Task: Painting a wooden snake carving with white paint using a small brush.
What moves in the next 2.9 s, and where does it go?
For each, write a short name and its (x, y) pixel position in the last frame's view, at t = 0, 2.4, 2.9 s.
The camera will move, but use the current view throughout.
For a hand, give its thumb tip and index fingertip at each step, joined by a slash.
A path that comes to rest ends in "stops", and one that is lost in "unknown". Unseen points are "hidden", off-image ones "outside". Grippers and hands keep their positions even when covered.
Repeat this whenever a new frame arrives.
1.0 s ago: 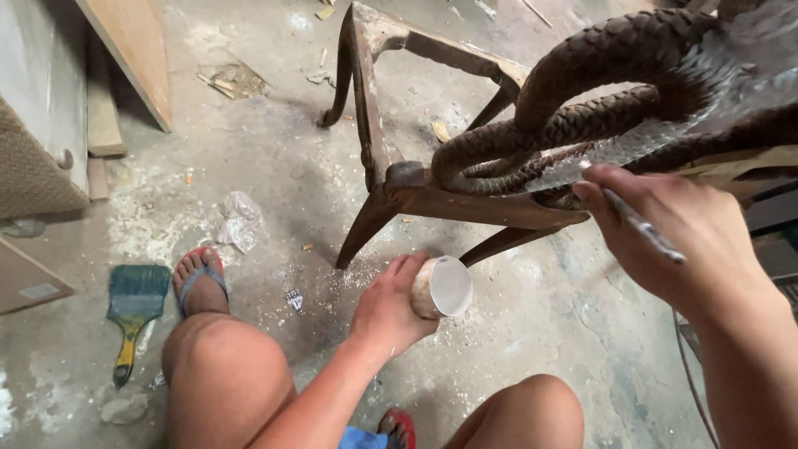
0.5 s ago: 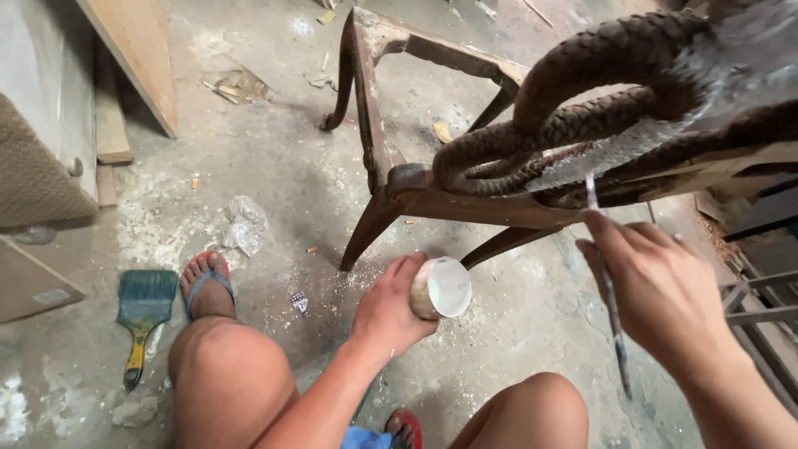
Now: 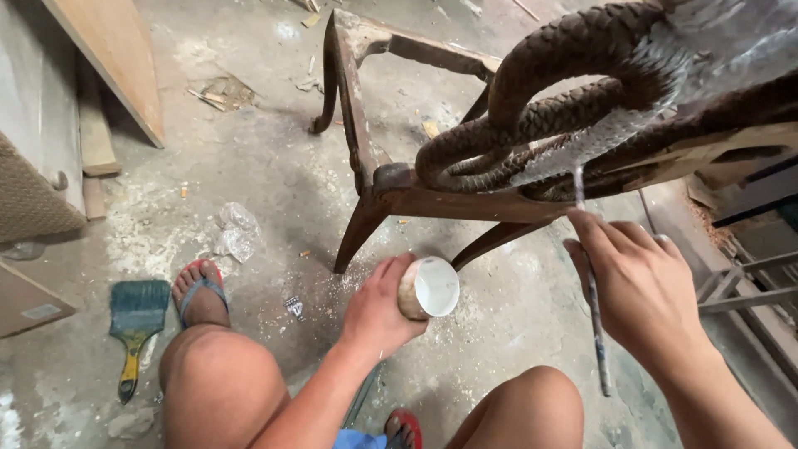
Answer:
small cup of white paint: (429, 288) (452, 305) (477, 324)
thin long-handled paintbrush: (592, 282) (483, 322) (484, 332)
blue cloth: (359, 440) hidden (230, 424)
right hand: (567, 247)/(578, 211) (470, 302)/(448, 282) (487, 310)/(461, 296)

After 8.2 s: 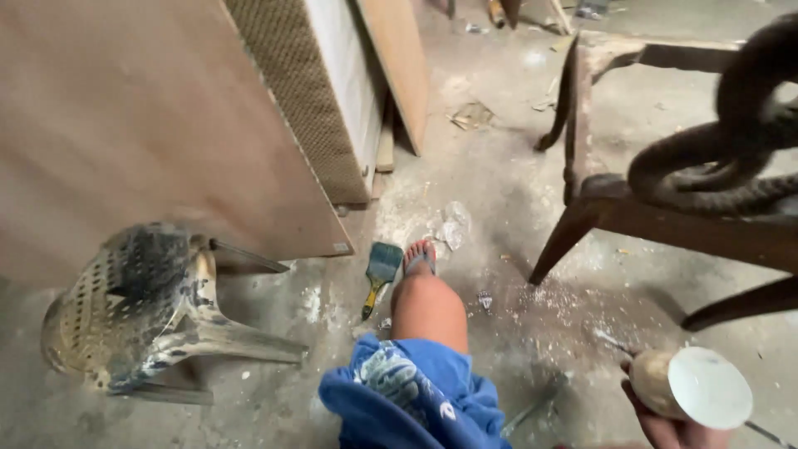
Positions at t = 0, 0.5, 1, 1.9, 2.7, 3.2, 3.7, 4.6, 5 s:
small cup of white paint: (692, 387) (713, 404) (673, 378) (597, 296) (588, 307) (587, 304) (595, 315) (599, 325) (599, 322)
thin long-handled paintbrush: (698, 394) (708, 406) (701, 392) outside outside outside (775, 334) (706, 239) (734, 228)
blue cloth: hidden (420, 360) (440, 337) stops
right hand: (625, 337)/(608, 322) (441, 322)/(450, 328) (697, 368)/(660, 342) outside (691, 308)/(679, 325) outside/(781, 333) (743, 282)/(760, 245) (702, 202)/(730, 185) (722, 190)/(735, 181)

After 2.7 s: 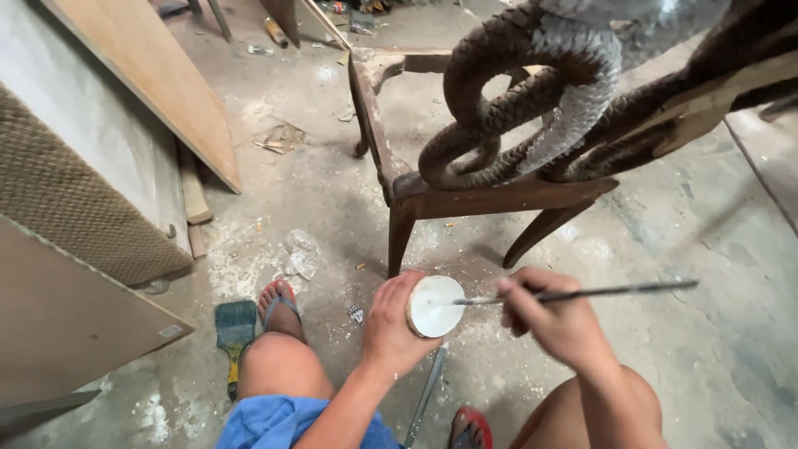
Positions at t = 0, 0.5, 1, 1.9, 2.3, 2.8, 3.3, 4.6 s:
small cup of white paint: (434, 307) (432, 305) (441, 310) (446, 319) (446, 315) (450, 316) stops
thin long-handled paintbrush: (567, 294) (591, 285) (554, 294) (498, 230) (512, 218) (555, 153) (542, 153) (533, 134)
left hand: (441, 331)/(421, 274) (435, 328)/(418, 274) (438, 339)/(426, 278) (442, 342)/(435, 282) stops
right hand: (503, 289)/(498, 305) (565, 270)/(556, 286) (527, 260)/(530, 228) (488, 201)/(501, 184) (498, 190)/(503, 180) (527, 145)/(530, 160) (518, 155)/(532, 159) (516, 139)/(538, 157)

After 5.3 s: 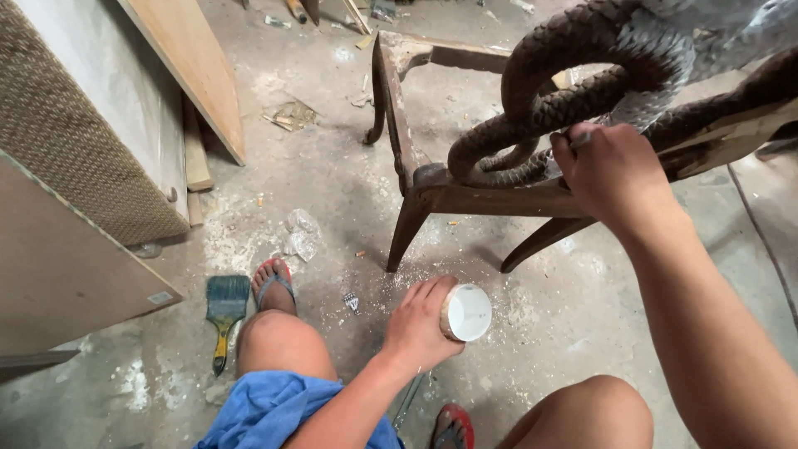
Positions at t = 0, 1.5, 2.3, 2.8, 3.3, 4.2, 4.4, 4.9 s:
small cup of white paint: (466, 313) (465, 310) (462, 310) (453, 298) (454, 303) (448, 295) stops
thin long-handled paintbrush: (575, 143) (611, 162) (557, 247) (629, 348) (557, 335) (620, 312) (545, 253) (510, 206)
left hand: (460, 341)/(450, 279) (461, 337)/(452, 277) (456, 337)/(451, 276) (455, 329)/(442, 265) (456, 330)/(447, 269) (455, 324)/(439, 265) stops
right hand: (557, 138)/(578, 160) (579, 151)/(582, 171) (549, 219)/(548, 216) (543, 328)/(534, 326) (494, 320)/(490, 316) (579, 287)/(575, 267) (532, 240)/(540, 212) (512, 193)/(522, 185)

